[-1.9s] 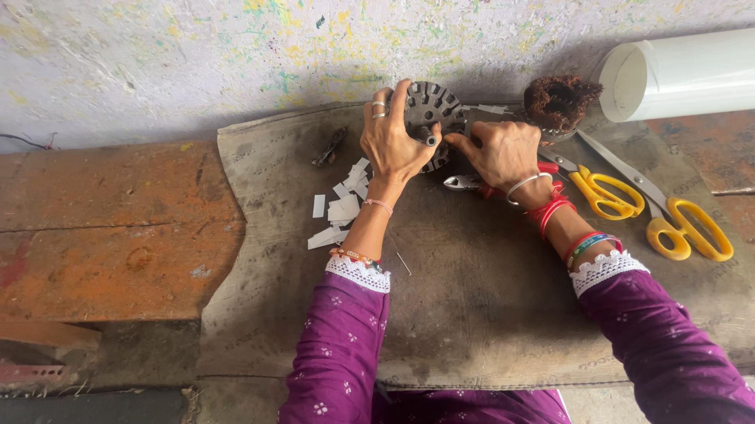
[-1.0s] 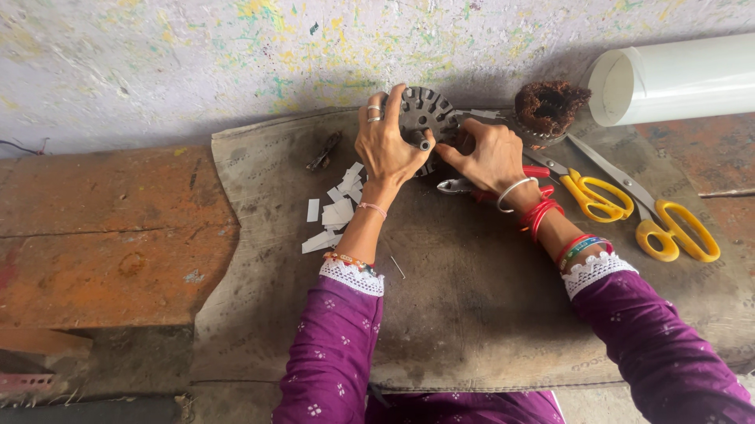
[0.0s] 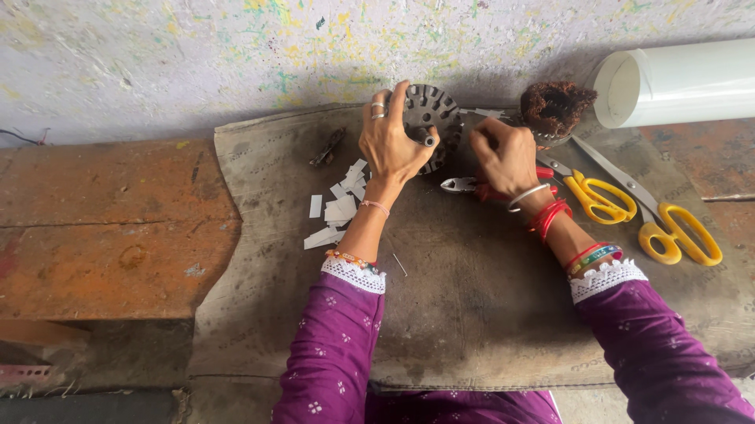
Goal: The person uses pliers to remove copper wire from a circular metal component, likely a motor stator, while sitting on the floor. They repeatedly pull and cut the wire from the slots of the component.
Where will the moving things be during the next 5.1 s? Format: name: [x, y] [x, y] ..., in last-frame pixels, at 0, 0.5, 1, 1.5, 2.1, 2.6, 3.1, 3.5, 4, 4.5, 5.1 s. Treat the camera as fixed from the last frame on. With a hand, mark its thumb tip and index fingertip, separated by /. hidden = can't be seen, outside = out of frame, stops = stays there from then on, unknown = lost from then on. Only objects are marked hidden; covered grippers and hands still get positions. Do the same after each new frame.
right hand: [477, 134]/[476, 137] [466, 164]/[450, 141] [471, 160]/[459, 151] [469, 166]/[455, 157] [467, 170]/[453, 149] [465, 172]/[454, 153] [466, 172]/[453, 154] [469, 167]/[456, 145] [465, 172]/[447, 143] [465, 169]/[449, 152] [468, 170]/[448, 145]

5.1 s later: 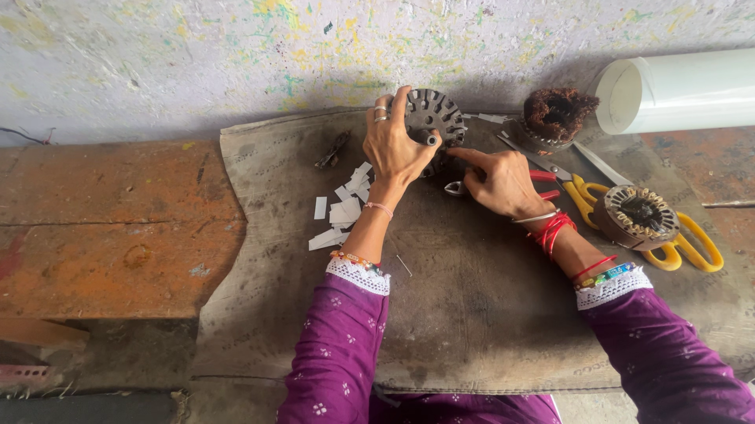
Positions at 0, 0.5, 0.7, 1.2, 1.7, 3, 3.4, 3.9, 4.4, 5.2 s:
dark slotted metal stator with shaft: [427, 130] [427, 130] [428, 132] [423, 132] [409, 126] [419, 117] [417, 118] [420, 120] [425, 125] [426, 124]
red-handled pliers: [485, 188] [485, 188] [487, 190] [486, 187] [491, 153] [483, 152] [480, 159] [483, 164] stops
left hand: [431, 132]/[409, 88] [432, 130]/[412, 87] [431, 130]/[411, 88] [425, 130]/[401, 89] [425, 122]/[382, 91] [432, 124]/[403, 84] [441, 121]/[404, 84] [440, 124]/[410, 84] [439, 130]/[413, 86] [443, 126]/[416, 84]
right hand: [471, 173]/[452, 148] [484, 171]/[471, 164] [491, 191]/[492, 162] [513, 202]/[517, 177] [508, 176]/[515, 163] [501, 174]/[512, 153] [500, 177]/[509, 157] [500, 182]/[503, 164] [505, 185]/[509, 170] [506, 177]/[505, 155]

